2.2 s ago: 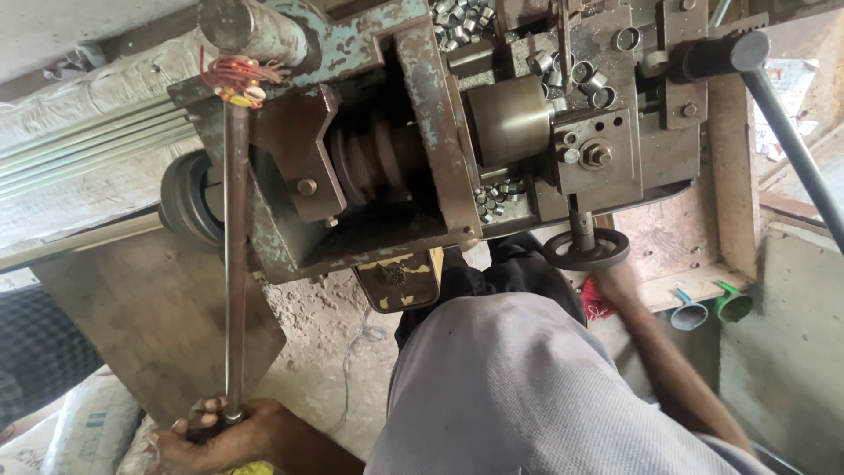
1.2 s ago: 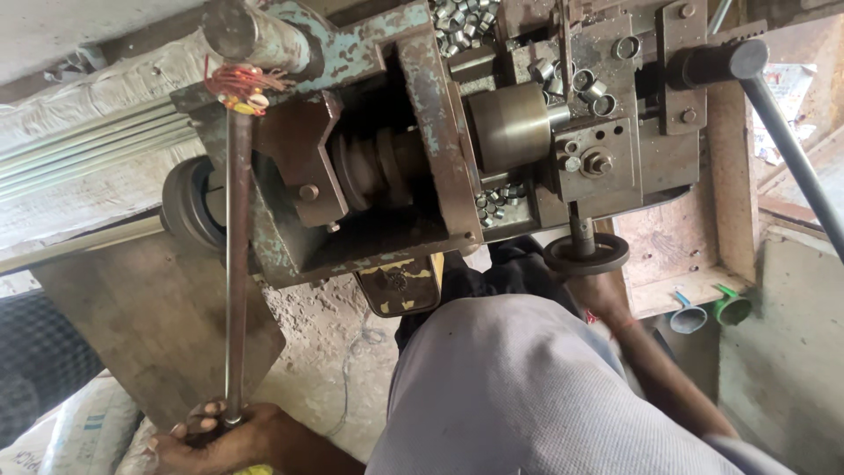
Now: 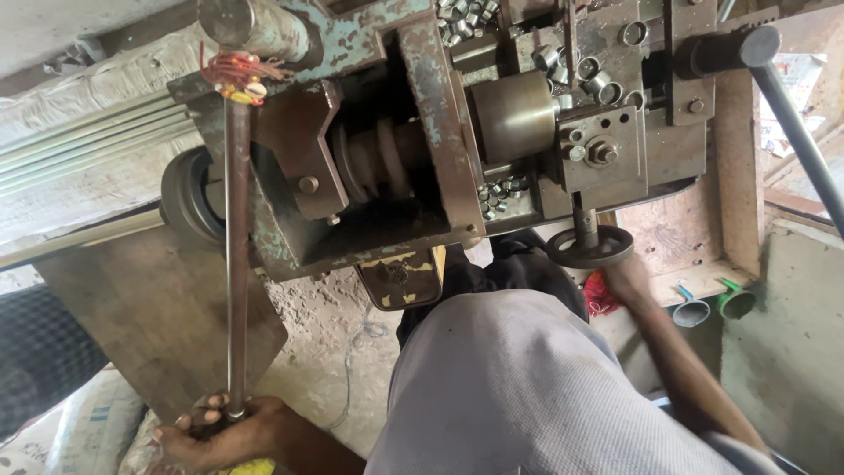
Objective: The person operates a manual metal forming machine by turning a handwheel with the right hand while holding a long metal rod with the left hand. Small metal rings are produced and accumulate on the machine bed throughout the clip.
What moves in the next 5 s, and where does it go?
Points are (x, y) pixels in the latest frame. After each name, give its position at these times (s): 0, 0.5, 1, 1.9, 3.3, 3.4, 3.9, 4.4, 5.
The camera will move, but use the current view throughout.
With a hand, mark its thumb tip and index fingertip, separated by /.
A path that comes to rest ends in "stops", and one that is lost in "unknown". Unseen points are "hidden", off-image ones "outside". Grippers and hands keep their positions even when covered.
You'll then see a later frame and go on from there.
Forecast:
left hand: (158, 435)/(186, 426) (199, 415)/(174, 429) (153, 437)/(185, 429) (170, 430)/(177, 429) (157, 437)/(183, 427) (158, 437)/(183, 427) (158, 437)/(184, 428) (158, 431)/(189, 426) (164, 439)/(188, 425)
right hand: (590, 251)/(583, 248) (572, 253)/(563, 243) (571, 262)/(570, 257) (609, 249)/(593, 278) (574, 260)/(565, 269) (613, 245)/(589, 261) (655, 232)/(621, 272) (584, 249)/(581, 246) (572, 255)/(558, 246)

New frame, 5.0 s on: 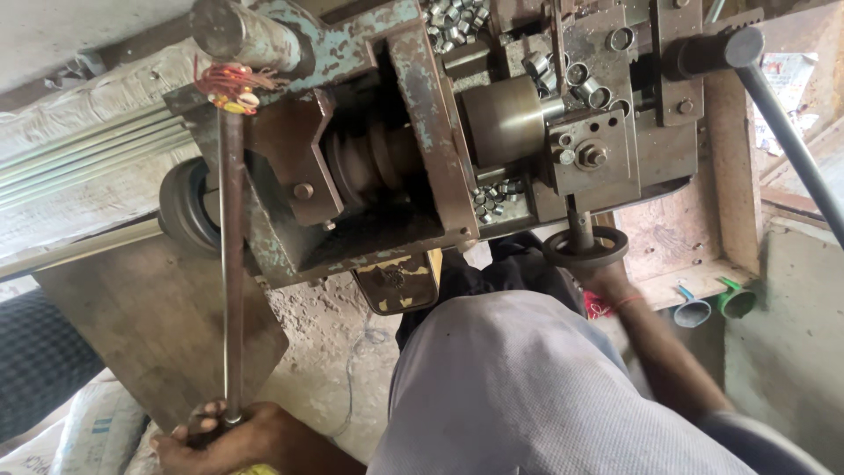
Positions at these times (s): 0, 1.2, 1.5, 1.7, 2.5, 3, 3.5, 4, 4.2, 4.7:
long steel lever rod: (232, 261) (235, 262) (230, 261) (231, 261) (233, 262) (236, 263) (237, 262) (242, 262) (253, 262) (237, 264)
left hand: (162, 446)/(186, 432) (158, 440)/(187, 434) (153, 442)/(185, 435) (157, 441)/(188, 435) (152, 444)/(182, 437) (154, 444)/(183, 436) (157, 445)/(186, 432) (169, 441)/(192, 428) (181, 442)/(192, 428) (157, 443)/(187, 432)
right hand: (569, 257)/(555, 248) (631, 243)/(606, 275) (559, 260)/(561, 257) (589, 273)/(583, 267) (576, 260)/(573, 254) (647, 241)/(609, 268) (578, 256)/(575, 264) (570, 275)/(556, 268) (576, 255)/(564, 249) (582, 254)/(577, 244)

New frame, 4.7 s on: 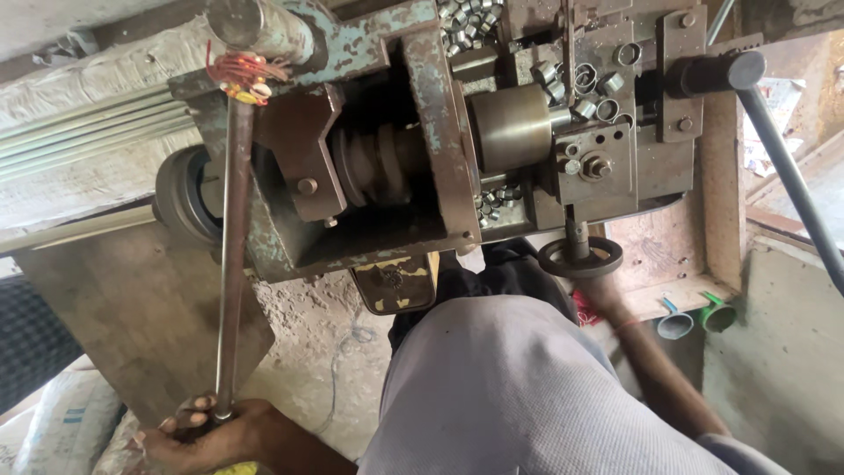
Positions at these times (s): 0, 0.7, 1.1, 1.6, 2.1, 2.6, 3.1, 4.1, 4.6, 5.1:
left hand: (143, 439)/(174, 429) (139, 437)/(174, 430) (143, 437)/(172, 430) (207, 402)/(161, 433) (144, 438)/(170, 431) stops
right hand: (577, 261)/(572, 250) (647, 246)/(609, 283) (553, 263)/(556, 261) (563, 262)/(558, 257) (586, 267)/(583, 257) (641, 253)/(602, 280) (603, 258)/(583, 286) (565, 276)/(558, 262) (596, 256)/(573, 274) (643, 247)/(611, 287)

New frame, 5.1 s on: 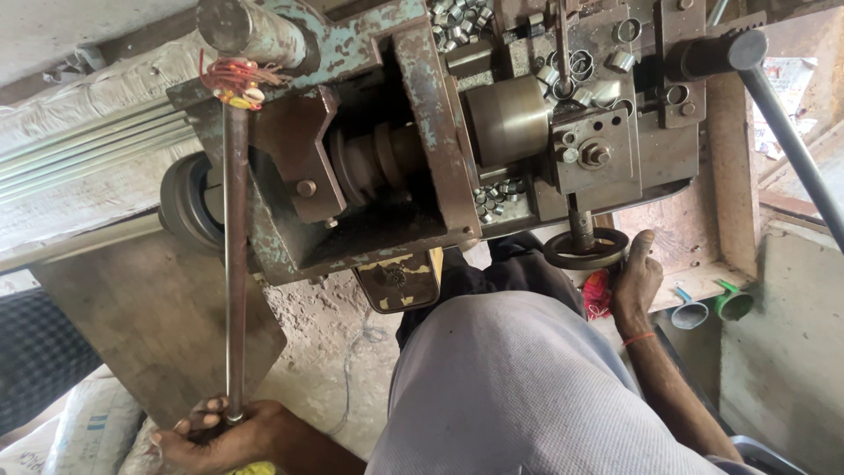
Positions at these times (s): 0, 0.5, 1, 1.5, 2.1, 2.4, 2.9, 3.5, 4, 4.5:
left hand: (157, 443)/(186, 430) (155, 437)/(183, 429) (214, 404)/(167, 433) unknown
right hand: (652, 236)/(620, 278) (597, 255)/(591, 256) (569, 257)/(570, 241) (566, 250)/(563, 255) (653, 224)/(612, 259) (584, 248)/(574, 262) (562, 269)/(559, 264) (589, 249)/(584, 246) (648, 234)/(609, 252) (636, 234)/(605, 264)

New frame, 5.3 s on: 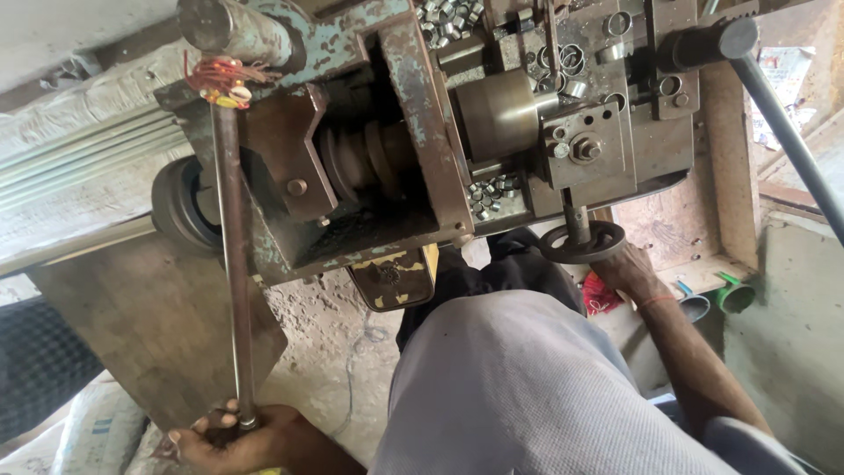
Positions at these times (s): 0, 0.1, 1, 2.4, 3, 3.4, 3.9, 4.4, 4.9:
left hand: (219, 411)/(179, 433) (196, 418)/(167, 435) (154, 441)/(186, 433) (155, 438)/(182, 432) (152, 442)/(183, 432) (153, 445)/(185, 433) (152, 439)/(184, 429) (166, 443)/(189, 429) (154, 445)/(182, 432)
right hand: (570, 248)/(563, 240) (568, 249)/(563, 242) (643, 232)/(604, 246) (556, 261)/(555, 262) (613, 241)/(583, 257) (650, 230)/(618, 270) (573, 248)/(575, 245) (574, 248)/(564, 238) (578, 249)/(579, 243)

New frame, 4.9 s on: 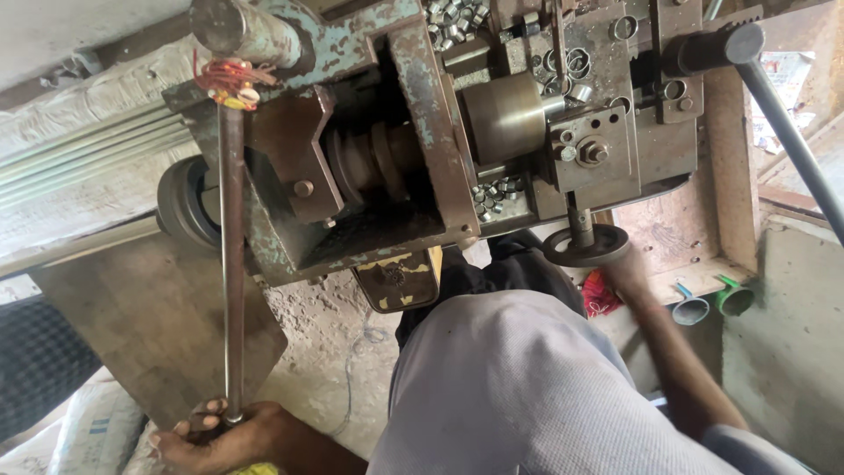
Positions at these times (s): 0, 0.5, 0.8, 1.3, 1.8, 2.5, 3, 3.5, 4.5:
right hand: (581, 252)/(582, 246) (645, 235)/(608, 262) (653, 231)/(621, 272) (587, 249)/(585, 250) (567, 254)/(557, 243) (603, 248)/(579, 264) (652, 234)/(619, 275) (591, 252)/(591, 250) (565, 260)/(564, 258)

